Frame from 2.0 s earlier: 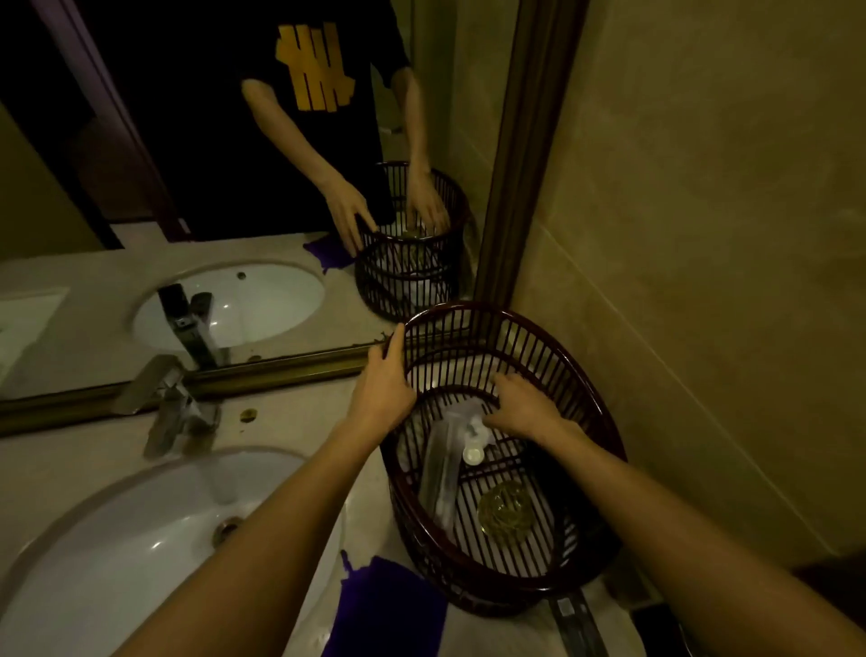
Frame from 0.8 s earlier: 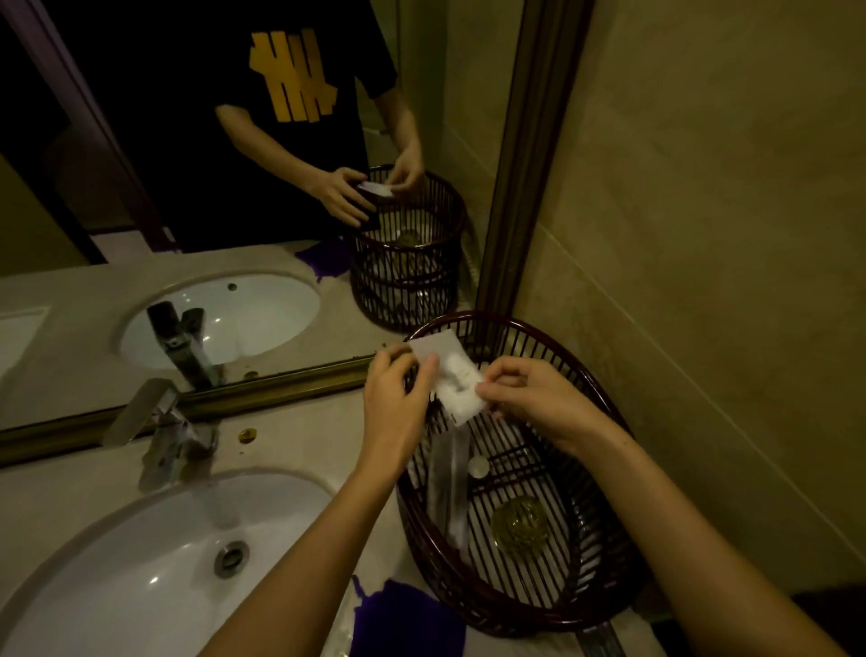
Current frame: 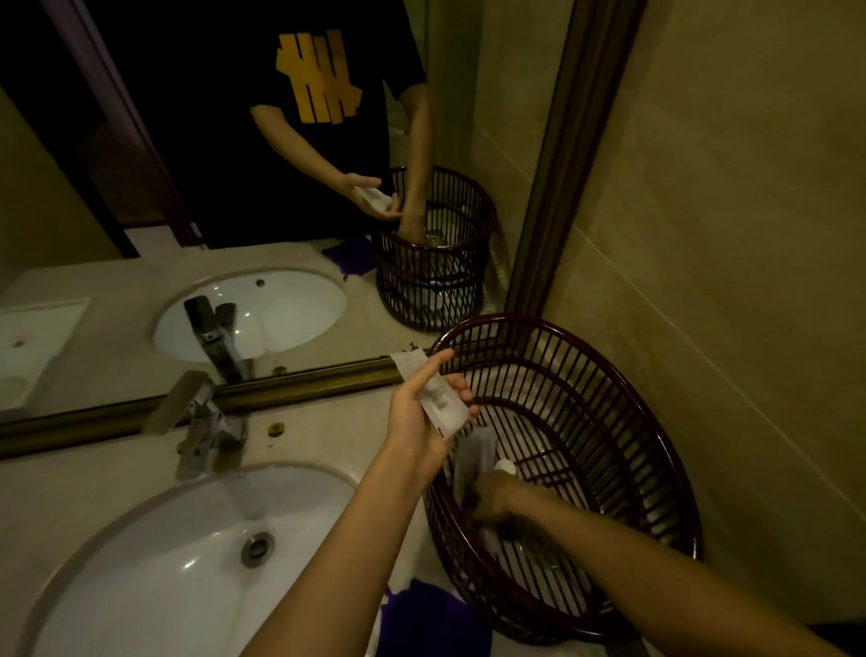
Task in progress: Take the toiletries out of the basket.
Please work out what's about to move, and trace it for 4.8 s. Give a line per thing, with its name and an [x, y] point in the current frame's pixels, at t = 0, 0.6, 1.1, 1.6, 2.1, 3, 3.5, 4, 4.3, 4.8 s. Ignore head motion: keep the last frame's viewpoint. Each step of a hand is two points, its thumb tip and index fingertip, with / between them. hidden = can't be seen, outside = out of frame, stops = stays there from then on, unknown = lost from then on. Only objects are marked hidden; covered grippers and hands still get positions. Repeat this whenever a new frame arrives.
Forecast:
long wrapped toothbrush packet: [479, 467] [512, 381] [435, 407] [444, 412] [442, 409] [436, 416] [439, 423] stops
long wrapped comb packet: [463, 471] [463, 471] [463, 471] [463, 471] [469, 500] [454, 414] [458, 420] [452, 422] stops
small round white soap: [505, 469] [505, 469] [505, 469] [505, 469] [505, 469] [505, 469] [505, 469] [502, 470] [501, 470] [475, 368]
left hand: [453, 361]/[458, 356] [422, 348]/[448, 353] [454, 374]/[463, 360] [447, 382]/[459, 364] [447, 378]/[458, 365] [441, 362]/[464, 363] [446, 366]/[466, 368] [443, 366]/[462, 370] [442, 364]/[462, 369] [438, 355]/[464, 367]
right hand: [475, 518]/[475, 510] [516, 404]/[528, 382] [446, 426]/[439, 396] [474, 483]/[483, 488] [476, 503]/[479, 481] [457, 416]/[452, 384] [517, 407]/[518, 400] [497, 477]/[498, 457] [504, 473]/[505, 465] [480, 369]/[491, 357]

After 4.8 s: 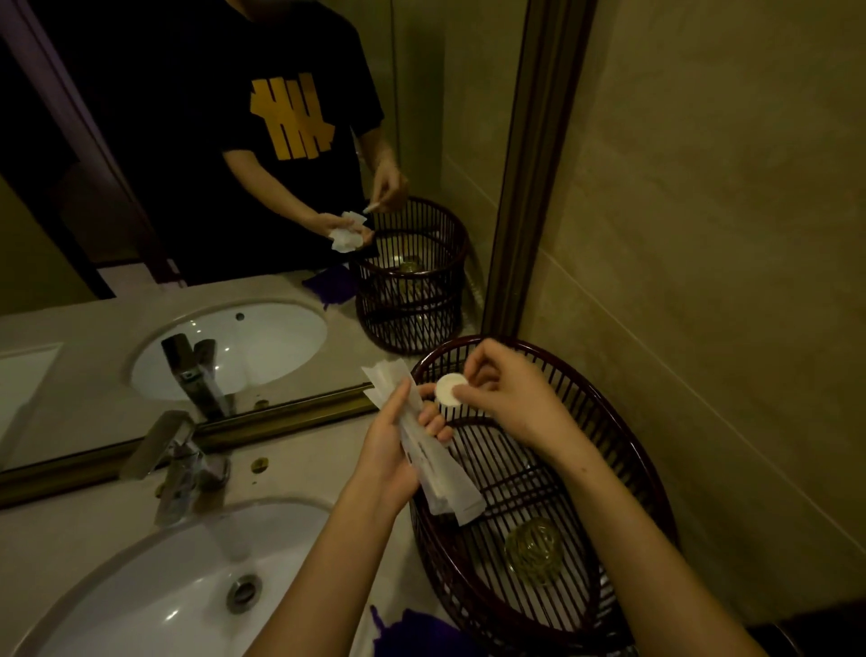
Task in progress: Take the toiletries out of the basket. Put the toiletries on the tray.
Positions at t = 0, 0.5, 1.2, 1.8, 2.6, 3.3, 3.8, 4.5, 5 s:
long wrapped toothbrush packet: [417, 447] [419, 454] [414, 448] [413, 450] [187, 545] outside outside outside outside
long wrapped comb packet: [432, 443] [431, 451] [430, 450] [433, 452] [170, 572] outside outside outside outside
small round white soap: [452, 390] [408, 425] [413, 425] [409, 427] [192, 520] outside outside outside outside
yellow glass cup: [533, 550] [533, 550] [533, 553] [508, 497] [349, 514] outside outside outside outside
left hand: [416, 380]/[442, 389] [424, 392]/[443, 389] [427, 398]/[432, 386] [422, 400]/[425, 387] [212, 481]/[225, 463] outside outside outside outside
right hand: [456, 391]/[466, 379] [418, 408]/[432, 405] [520, 554]/[534, 527] [490, 516]/[486, 485] [375, 503]/[390, 421] outside outside outside outside

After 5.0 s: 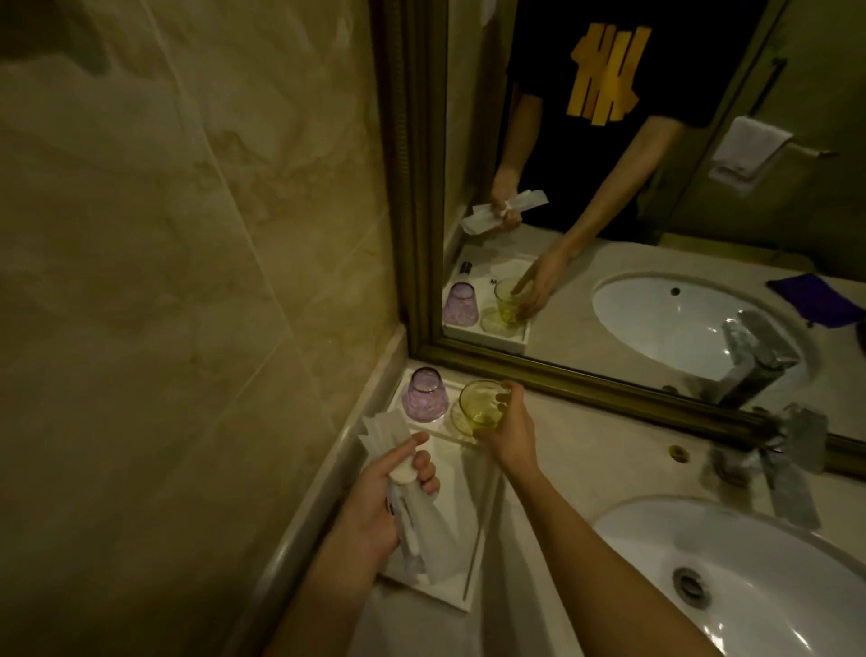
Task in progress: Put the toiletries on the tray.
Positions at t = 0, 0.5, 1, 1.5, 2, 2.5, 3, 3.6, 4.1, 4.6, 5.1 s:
small flat white sachet: hidden hidden hidden hidden hidden hidden [436, 486] [470, 480] [461, 487] stops
long wrapped toothbrush packet: [401, 504] [412, 492] [431, 511] [409, 483] [425, 492] [427, 470] [410, 488] [391, 510] [400, 505] [390, 498] [385, 495]
long wrapped comb packet: [415, 499] [433, 484] [446, 513] [423, 489] [436, 498] [428, 482] [413, 501] [395, 524] [408, 503] [434, 494] [422, 498]
small round white soap: [403, 473] [423, 458] [443, 480] [449, 571] hidden hidden hidden [451, 571] [451, 571] hidden hidden
left hand: [423, 446]/[430, 439] [428, 442]/[443, 432] [442, 465]/[461, 456] [417, 440]/[433, 428] [435, 449]/[454, 437] [437, 430]/[466, 452] [407, 424]/[460, 453] [399, 489]/[409, 481] [419, 483]/[423, 467] [395, 468]/[410, 469] [398, 468]/[417, 470]
right hand: [470, 435]/[502, 388] [486, 423]/[501, 394] [437, 490]/[444, 475] [447, 569]/[451, 569] [476, 498]/[465, 506] [418, 494]/[440, 487] [450, 476]/[450, 486] [488, 498]/[483, 506] [435, 498]/[439, 535] [437, 520]/[440, 541] [415, 512]/[413, 540]

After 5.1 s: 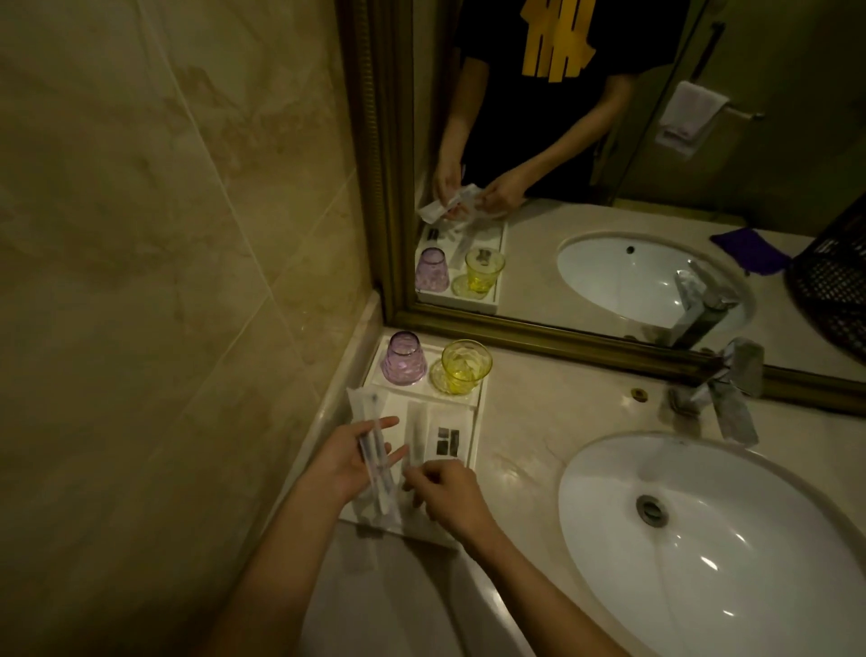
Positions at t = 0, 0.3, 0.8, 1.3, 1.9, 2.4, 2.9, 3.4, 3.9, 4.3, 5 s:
long wrapped toothbrush packet: [374, 454] [385, 453] [391, 452] [394, 437] [389, 444] [390, 438] [388, 442] [386, 450] stops
left hand: [385, 427]/[403, 427] [395, 427]/[409, 426] [366, 456]/[371, 448] [408, 491]/[400, 467] [387, 473]/[387, 462] [368, 531]/[378, 496] [381, 504]/[394, 481] [415, 506]/[407, 480] [429, 505]/[416, 491] [419, 491]/[413, 472] [413, 492]/[414, 483]
right hand: [406, 464]/[405, 491] [385, 491]/[388, 507] [387, 479]/[397, 495] [428, 489]/[428, 470] [420, 471]/[414, 448] [412, 475]/[388, 437] [405, 464]/[389, 428] [435, 464]/[429, 441] [461, 470]/[446, 445] [469, 481]/[446, 447] [416, 463]/[426, 458]

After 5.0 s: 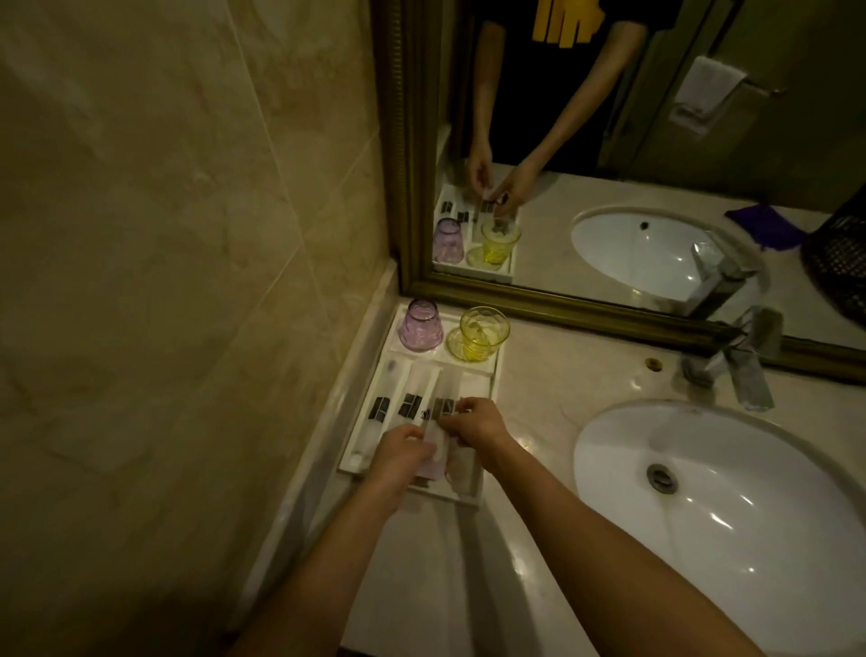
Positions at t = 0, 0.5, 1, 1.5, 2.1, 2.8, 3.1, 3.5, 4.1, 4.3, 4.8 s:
small flat white sachet: [472, 390] [472, 390] [467, 404] stops
yellow glass cup: [482, 333] [482, 333] [482, 333] [482, 333] [482, 333] [482, 333] [482, 333] [482, 333] [490, 314] [473, 328] [469, 336]
left hand: [435, 450]/[435, 442] [404, 472]/[407, 446] [411, 476]/[424, 472] [451, 479]/[471, 450] [471, 468]/[479, 444] [475, 469]/[476, 469] [477, 465]/[477, 473] [477, 465]/[484, 467] [477, 468]/[485, 466] [474, 470]/[482, 470] [474, 470]/[478, 476]
right hand: [437, 424]/[446, 420] [445, 435]/[440, 412] [463, 421]/[461, 406] [481, 410]/[474, 391] [484, 417]/[475, 389] [490, 413]/[475, 390] [500, 377]/[496, 364] [512, 314]/[490, 347] [474, 318]/[503, 296] [463, 348]/[483, 302] [461, 356]/[479, 316]

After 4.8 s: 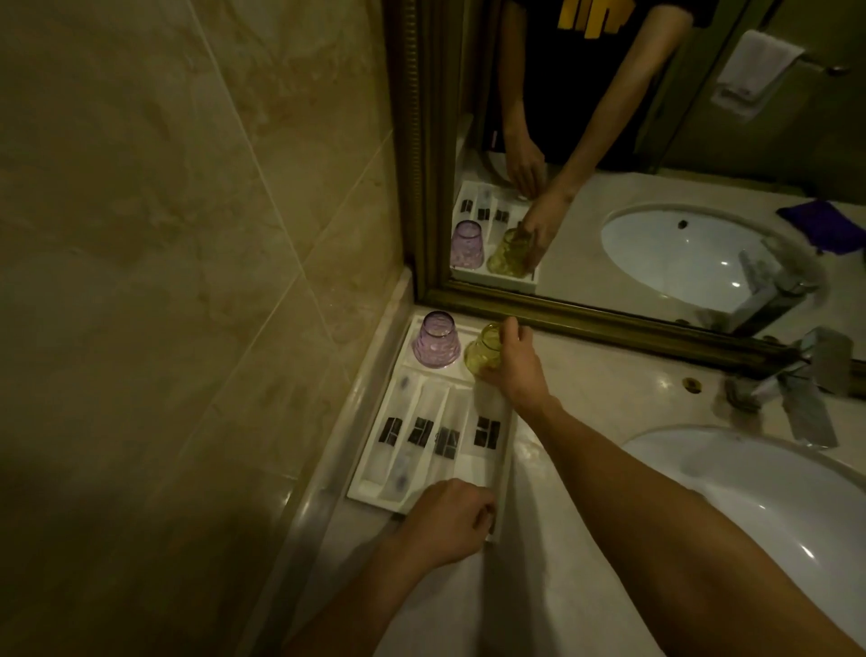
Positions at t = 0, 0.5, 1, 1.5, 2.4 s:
left hand: [491, 508]/[494, 513] [444, 475]/[456, 441] [446, 474]/[454, 428] [444, 483]/[453, 435] [436, 480]/[440, 429]
right hand: [478, 375]/[499, 332] [501, 383]/[506, 340] [500, 361]/[498, 340] [491, 439]/[492, 424] [487, 473]/[486, 446]

